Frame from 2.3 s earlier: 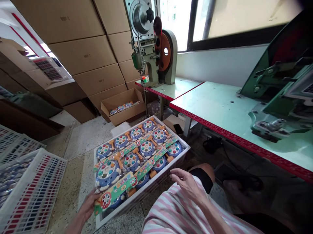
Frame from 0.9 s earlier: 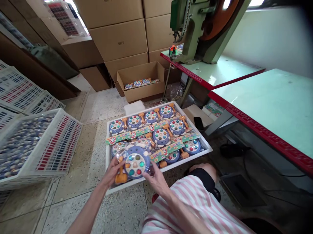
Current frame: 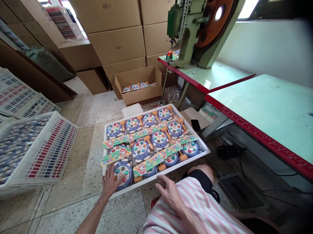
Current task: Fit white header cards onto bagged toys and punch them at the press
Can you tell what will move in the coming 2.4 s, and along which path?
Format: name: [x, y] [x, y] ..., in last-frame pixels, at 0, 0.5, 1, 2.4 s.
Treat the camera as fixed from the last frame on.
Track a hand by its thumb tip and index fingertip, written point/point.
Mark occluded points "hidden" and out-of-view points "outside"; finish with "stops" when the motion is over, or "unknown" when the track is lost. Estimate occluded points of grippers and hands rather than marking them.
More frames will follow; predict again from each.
left hand: [123, 172]/[114, 164] [126, 161]/[119, 152] [128, 165]/[124, 157] [200, 189]/[196, 186]
right hand: [158, 183]/[156, 178] [161, 184]/[158, 180] [176, 180]/[173, 176] outside

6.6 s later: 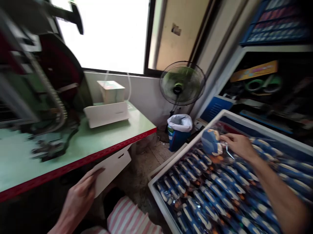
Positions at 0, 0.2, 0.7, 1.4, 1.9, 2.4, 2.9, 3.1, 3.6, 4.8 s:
bagged blue toy with orange hammer: [213, 143] [177, 162] [102, 223] [112, 233] outside outside outside outside outside outside
white header card with printed front: [111, 170] [114, 175] [91, 196] [94, 204] [84, 204] [89, 195] [90, 190] [90, 191] [85, 194] [85, 208]
left hand: [96, 181]/[105, 171] [110, 194]/[111, 176] [80, 219]/[92, 212] [64, 233]/[80, 222] [55, 231]/[65, 220] [50, 232]/[39, 212] [42, 233]/[53, 223] [41, 233]/[53, 222] [44, 231]/[51, 227] outside
right hand: [220, 137]/[218, 140] [186, 149]/[186, 151] [116, 184]/[114, 183] [126, 177]/[125, 179] [120, 180]/[119, 185] [119, 181]/[120, 184] [120, 179]/[122, 180] [119, 178]/[122, 180] [118, 177]/[122, 177] [120, 181]/[116, 185]

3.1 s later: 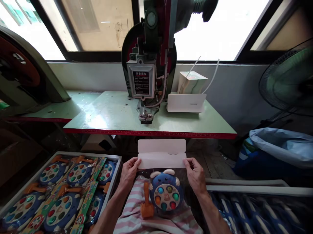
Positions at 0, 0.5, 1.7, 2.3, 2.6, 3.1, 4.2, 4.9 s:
bagged blue toy with orange hammer: [165, 193] [166, 192] [164, 194] [165, 192] [165, 192] [164, 192] [158, 134] [156, 134]
white header card with printed front: [162, 154] [159, 154] [159, 163] [159, 161] [159, 160] [158, 159] [156, 109] [153, 108]
left hand: [141, 159]/[143, 158] [142, 159]/[142, 159] [139, 162]/[141, 162] [141, 164]/[142, 158] [140, 163]/[142, 158] [140, 162]/[140, 159] [139, 108]/[135, 108] [135, 107]/[130, 108]
right hand: [183, 160]/[183, 163] [182, 158]/[184, 160] [184, 162]/[179, 162] [180, 161]/[180, 158] [180, 161]/[180, 158] [181, 160]/[182, 158] [173, 109]/[177, 109] [169, 107]/[174, 107]

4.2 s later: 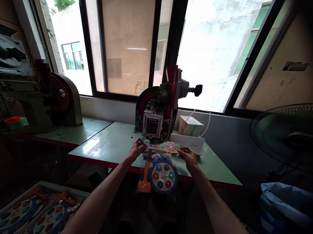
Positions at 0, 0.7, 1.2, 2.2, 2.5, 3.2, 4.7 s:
bagged blue toy with orange hammer: [162, 174] [160, 174] [149, 171] [139, 172] [135, 171] [137, 193] outside
white header card with printed front: [162, 147] [159, 146] [148, 144] [138, 145] [134, 144] [134, 159] [109, 211]
left hand: [147, 144]/[143, 144] [144, 143]/[139, 143] [134, 143]/[129, 143] [133, 145]/[131, 149] unknown
right hand: [177, 149]/[181, 150] [174, 147]/[178, 147] [164, 145]/[168, 145] [153, 154]/[151, 157] [149, 153]/[147, 157] [146, 162]/[146, 166] [125, 208]/[125, 224]

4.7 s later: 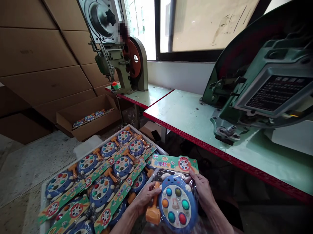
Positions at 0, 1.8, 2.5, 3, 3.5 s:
bagged blue toy with orange hammer: [177, 203] [149, 162] [129, 150] [115, 138] hidden
white header card with printed front: [174, 163] [168, 169] [140, 161] [119, 150] hidden
right hand: [189, 170]/[187, 180] [153, 189]/[153, 188] [165, 132]/[164, 122] [165, 124]/[162, 115] [164, 123]/[161, 115]

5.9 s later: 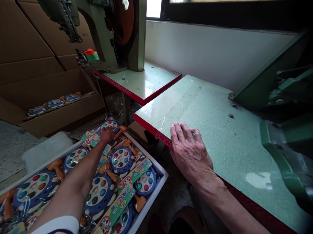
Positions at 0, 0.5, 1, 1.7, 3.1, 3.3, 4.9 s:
left hand: [113, 134]/[113, 128] [111, 138]/[107, 130] [115, 160]/[114, 152] outside unknown
right hand: [172, 145]/[168, 125] [173, 144]/[170, 126] [175, 144]/[171, 127] outside unknown

